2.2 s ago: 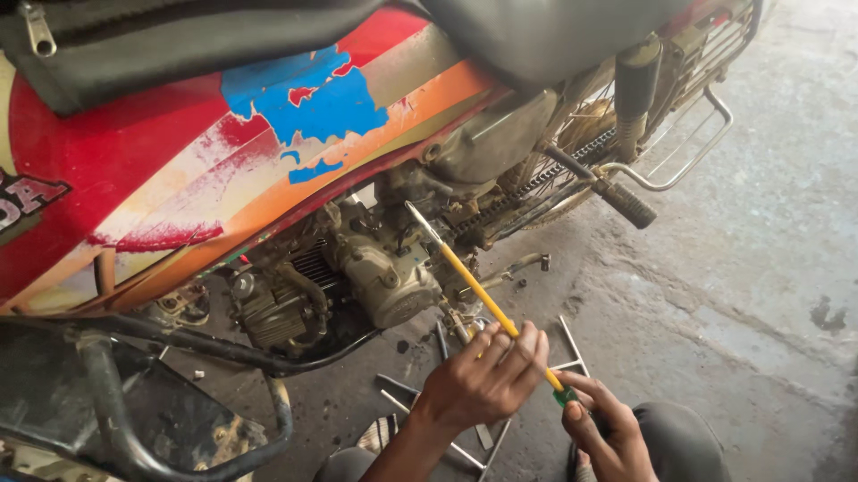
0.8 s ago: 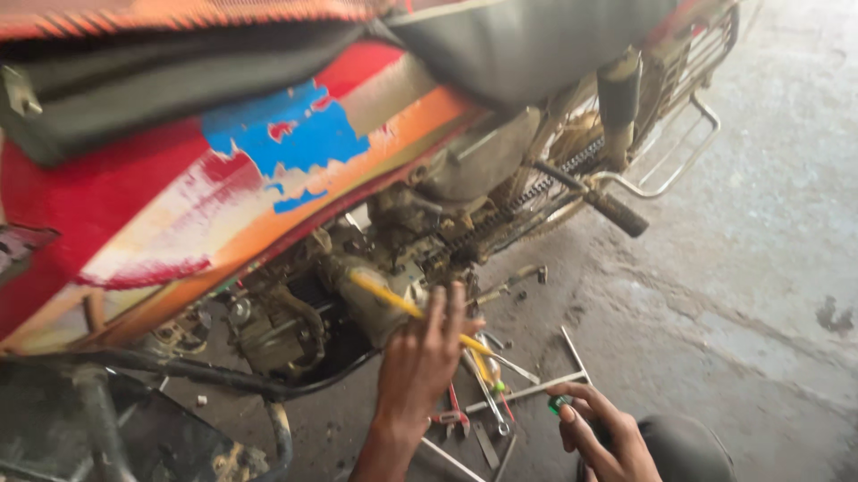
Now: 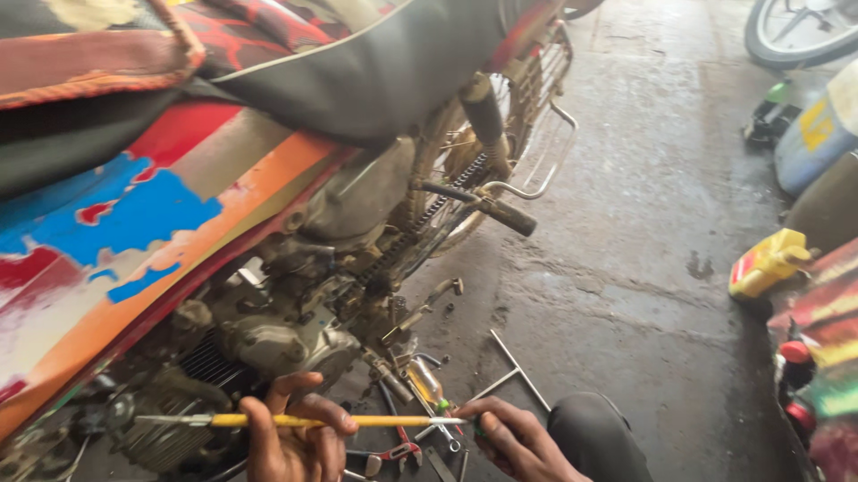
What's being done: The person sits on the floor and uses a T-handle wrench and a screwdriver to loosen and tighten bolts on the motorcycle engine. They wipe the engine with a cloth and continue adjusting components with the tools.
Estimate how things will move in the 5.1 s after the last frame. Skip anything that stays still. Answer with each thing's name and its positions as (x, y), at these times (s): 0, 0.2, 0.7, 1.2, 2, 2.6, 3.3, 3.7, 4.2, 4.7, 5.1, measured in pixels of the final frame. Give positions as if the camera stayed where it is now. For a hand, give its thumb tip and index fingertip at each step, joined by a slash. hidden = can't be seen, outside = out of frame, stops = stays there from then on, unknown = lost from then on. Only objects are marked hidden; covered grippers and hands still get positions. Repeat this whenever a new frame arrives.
long yellow screwdriver with green handle: (369, 420) (373, 421) (359, 416) (380, 430) (399, 413) (386, 412) (382, 414) stops
left hand: (240, 404)/(312, 375) (245, 401)/(318, 375) (272, 380)/(329, 380) (332, 383)/(381, 392) (358, 368)/(408, 393) (311, 358)/(290, 334) (289, 381)/(299, 369) stops
right hand: (486, 417)/(462, 420) (475, 440)/(463, 426) (471, 444)/(463, 428) (468, 466)/(458, 447) (472, 459)/(465, 417) (462, 453)/(449, 426) (473, 449)/(460, 430) (466, 457)/(452, 429) (474, 455)/(456, 424) (470, 457)/(452, 426) (465, 458)/(449, 426)

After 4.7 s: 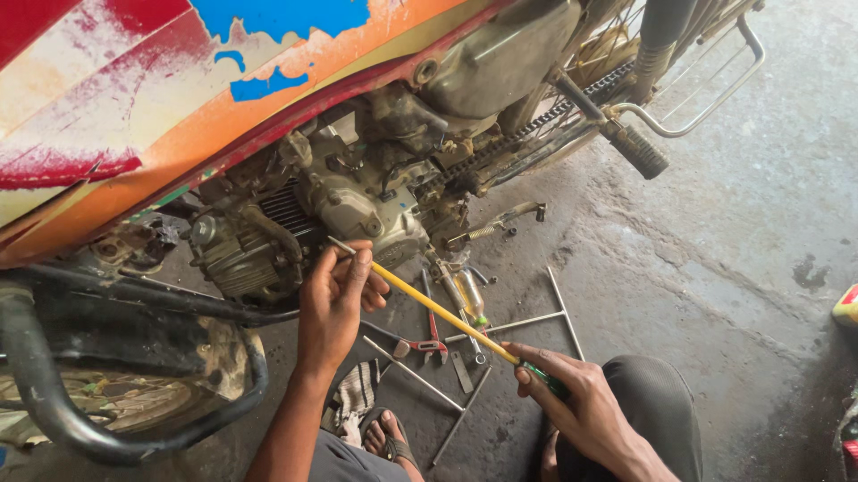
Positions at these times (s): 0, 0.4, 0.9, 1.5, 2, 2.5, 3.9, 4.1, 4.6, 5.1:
long yellow screwdriver with green handle: (446, 316) (443, 314) (435, 314) (441, 314) (434, 329) (463, 426) (509, 423) stops
rusty gear shift lever: hidden hidden hidden hidden hidden hidden hidden hidden (379, 341) (346, 334)
striped dirty cloth: (353, 398) (353, 398) (353, 398) (353, 398) (353, 398) (353, 398) (353, 398) (392, 435) (348, 450) (292, 469)
steel T-handle wrench: (425, 382) (425, 382) (425, 382) (425, 382) (425, 382) (425, 382) (430, 390) (445, 360) (448, 328) (448, 328)
left hand: (364, 254)/(372, 249) (362, 251)/(371, 246) (355, 252)/(365, 249) (362, 251)/(370, 248) (350, 264)/(309, 240) (392, 316)/(386, 292) (362, 390)/(344, 353) (390, 398)/(377, 345) (282, 448)/(281, 452) outside
right hand: (519, 379)/(508, 344) (515, 378)/(506, 344) (506, 380)/(499, 343) (510, 382)/(503, 345) (494, 390)/(508, 381) (496, 436)/(496, 421) (387, 367)/(382, 362) (408, 348)/(400, 338) (414, 324)/(408, 312) (361, 353)/(361, 345)

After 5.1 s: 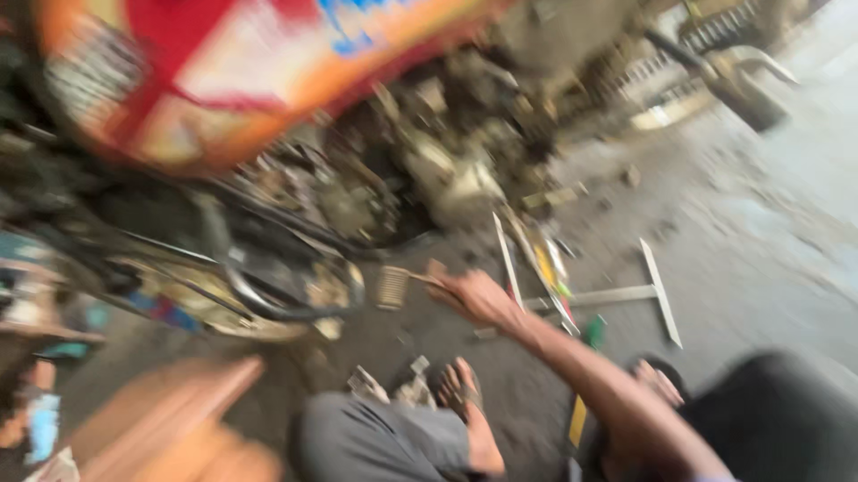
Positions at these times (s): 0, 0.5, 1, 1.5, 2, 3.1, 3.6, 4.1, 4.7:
rusty gear shift lever: (426, 280) (520, 239) (502, 229) (503, 219) (505, 224) (498, 224) stops
left hand: (334, 397)/(271, 369) (491, 253)/(482, 263) (479, 243)/(464, 257) (477, 240)/(462, 254) (473, 242)/(462, 256) (455, 253)/(457, 268) (453, 254)/(456, 267) (464, 260)/(461, 261) (457, 258)/(457, 268)
right hand: (438, 297)/(440, 292) (556, 233)/(568, 222) (550, 211)/(558, 198) (547, 204)/(568, 191) (543, 204)/(559, 195) (555, 187)/(565, 205) (552, 187)/(556, 208) (522, 185)/(505, 144) (577, 210)/(564, 175)

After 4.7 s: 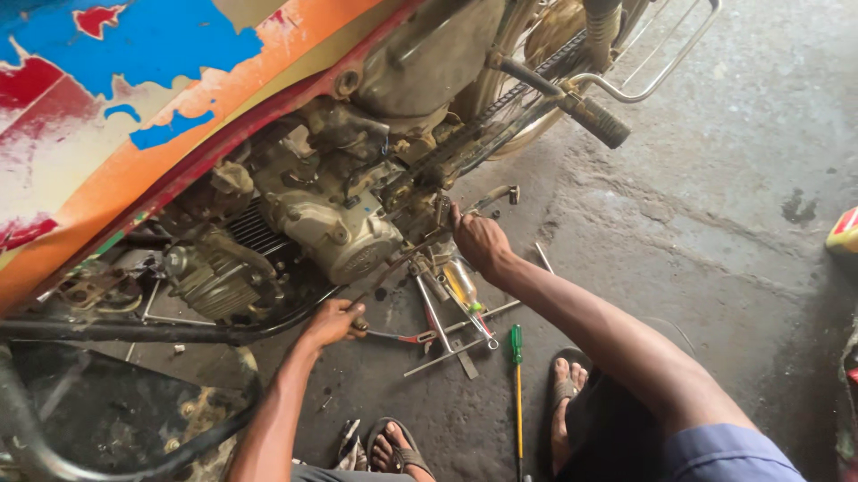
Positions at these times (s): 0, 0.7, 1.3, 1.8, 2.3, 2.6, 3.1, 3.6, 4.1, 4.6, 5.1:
left hand: (366, 303)/(368, 312) (371, 307)/(365, 306) (369, 305)/(364, 318) (374, 311)/(366, 310) (372, 309)/(359, 319) (370, 309)/(355, 314) (365, 311)/(354, 310) (358, 305)/(355, 317) (363, 302)/(367, 318) (361, 308)/(360, 319) (375, 320)/(367, 321)
right hand: (473, 230)/(454, 198) (441, 266)/(448, 216) (461, 236)/(451, 209) (455, 250)/(446, 214) (469, 239)/(454, 212) (461, 230)/(453, 226) (452, 245)/(451, 227) (451, 214)/(462, 233) (438, 216)/(447, 235) (446, 221)/(464, 230) (437, 214)/(446, 230)

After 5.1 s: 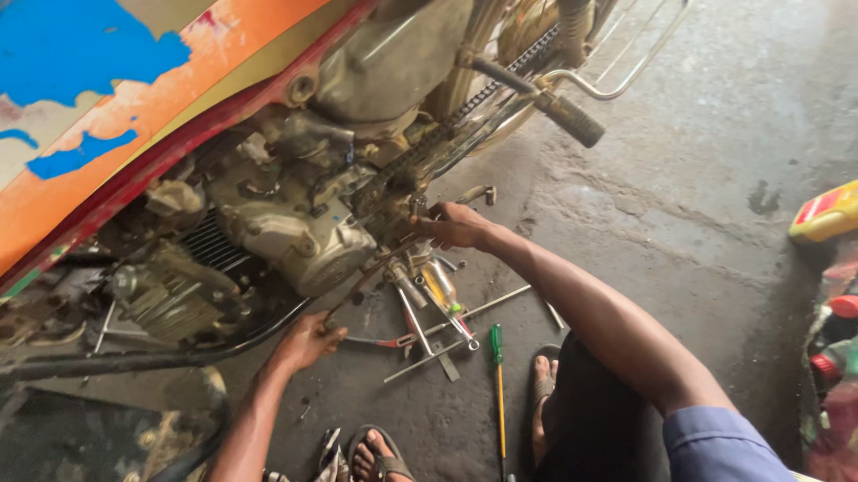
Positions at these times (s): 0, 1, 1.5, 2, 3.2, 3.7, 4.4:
left hand: (351, 327)/(343, 328) (359, 338)/(326, 319) (346, 343)/(308, 308) (346, 337)/(329, 327) (347, 340)/(324, 333) (353, 312)/(330, 292) (349, 316)/(331, 288)
right hand: (411, 217)/(422, 232) (415, 211)/(421, 231) (436, 214)/(445, 224) (415, 207)/(423, 228) (413, 215)/(423, 233) (428, 260)/(429, 206) (413, 216)/(429, 204)

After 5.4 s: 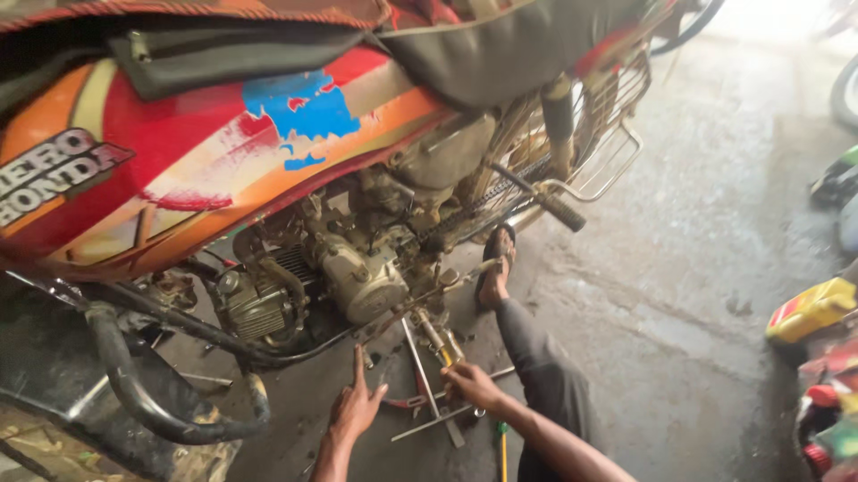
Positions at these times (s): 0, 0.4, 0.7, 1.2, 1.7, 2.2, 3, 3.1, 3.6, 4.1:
rusty gear shift lever: (399, 308) (399, 308) (399, 308) (395, 316) (401, 321) (402, 314) (424, 368) (418, 382) (311, 434) (322, 390)
left hand: (390, 383)/(353, 337) (399, 431)/(393, 408) (402, 441)/(390, 436) (370, 382)/(358, 374) (368, 393)/(350, 349) (376, 373)/(359, 343) (385, 418)/(370, 413) (379, 419)/(366, 417) (313, 463)/(299, 471) (344, 419)/(342, 425)
right hand: (439, 364)/(435, 375) (442, 400)/(445, 413) (466, 358)/(468, 347) (468, 324)/(467, 288) (449, 306)/(463, 275) (445, 293)/(435, 282) (457, 349)/(451, 341) (456, 368)/(457, 357) (454, 335)/(452, 323) (468, 333)/(467, 320)

